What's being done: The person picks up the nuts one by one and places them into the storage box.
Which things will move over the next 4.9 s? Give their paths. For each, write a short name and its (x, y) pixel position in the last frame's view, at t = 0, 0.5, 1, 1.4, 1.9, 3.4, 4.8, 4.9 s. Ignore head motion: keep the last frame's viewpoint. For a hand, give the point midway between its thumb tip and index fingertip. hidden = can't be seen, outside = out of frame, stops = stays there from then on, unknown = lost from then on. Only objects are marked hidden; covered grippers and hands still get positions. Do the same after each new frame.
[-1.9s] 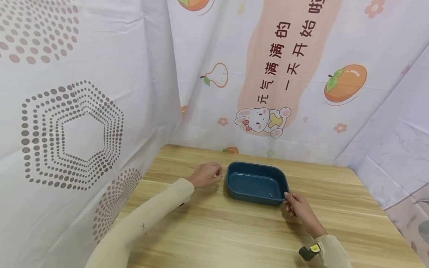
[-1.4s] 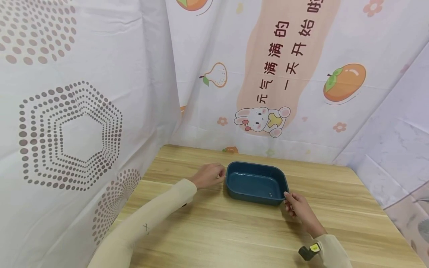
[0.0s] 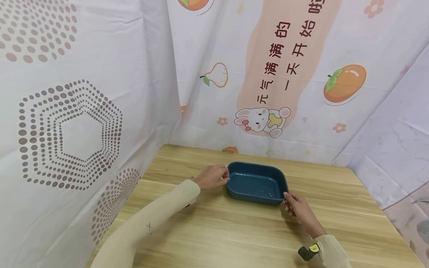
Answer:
small metal nut: (250, 185) (274, 192) stops
left hand: (227, 181) (225, 180) (217, 178) (208, 179) (199, 181) (188, 182) stops

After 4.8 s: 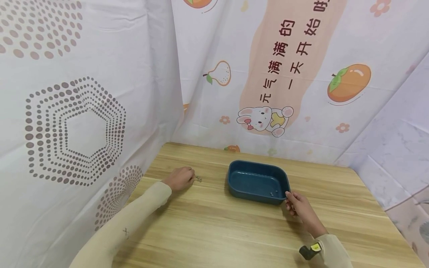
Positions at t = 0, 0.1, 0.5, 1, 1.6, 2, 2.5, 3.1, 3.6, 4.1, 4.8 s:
small metal nut: hidden hidden (195, 177) (196, 177) (198, 176) (200, 175) (203, 174) (208, 173) (214, 173) (218, 173) (224, 174)
left hand: (189, 180) (190, 180) (190, 180) (191, 178) (195, 177) (197, 175) (200, 175) (205, 174) (211, 174) (215, 174) (222, 175)

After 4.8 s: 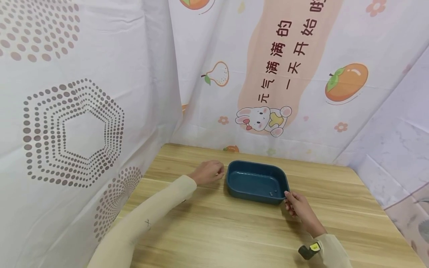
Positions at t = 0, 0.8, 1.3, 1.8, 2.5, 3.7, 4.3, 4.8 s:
small metal nut: (223, 174) (229, 175) (230, 176) (265, 184) stops
left hand: (221, 175) (226, 177) (228, 178) (227, 178) (219, 176) (191, 181) (191, 179) (190, 178)

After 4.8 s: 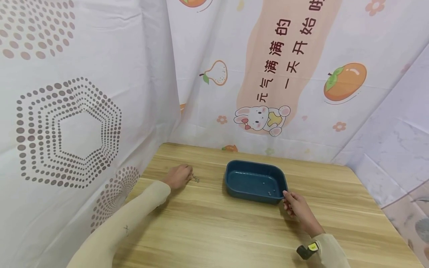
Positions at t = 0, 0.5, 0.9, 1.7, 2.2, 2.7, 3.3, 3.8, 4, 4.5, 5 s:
small metal nut: hidden hidden hidden hidden hidden (190, 176) (193, 176) (197, 174) (199, 174) (205, 173) (213, 173)
left hand: (189, 177) (191, 178) (190, 179) (187, 180) (186, 180) (187, 178) (189, 176) (194, 174) (196, 174) (203, 174) (211, 174)

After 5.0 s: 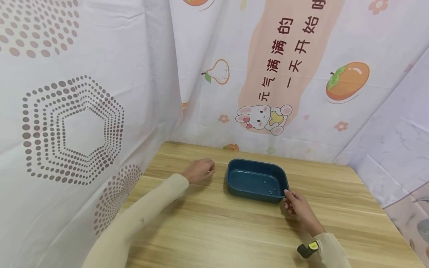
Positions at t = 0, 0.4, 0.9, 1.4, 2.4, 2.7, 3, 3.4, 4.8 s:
small metal nut: (214, 171) (220, 172) (223, 172) (230, 173) (271, 188) stops
left hand: (212, 173) (217, 173) (222, 173) (227, 174) (228, 175) (228, 174) (222, 172) (212, 174) (194, 180)

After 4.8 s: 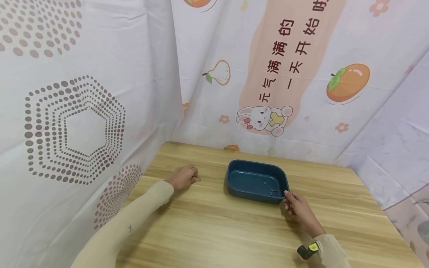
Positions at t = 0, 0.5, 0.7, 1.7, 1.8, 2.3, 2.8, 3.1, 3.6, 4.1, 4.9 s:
small metal nut: hidden hidden hidden (196, 178) (196, 178) (195, 178) (197, 177) (199, 176) (205, 175) (211, 173) (220, 174)
left hand: (195, 181) (195, 181) (195, 181) (193, 180) (192, 180) (192, 180) (194, 179) (196, 178) (202, 175) (209, 174) (219, 174)

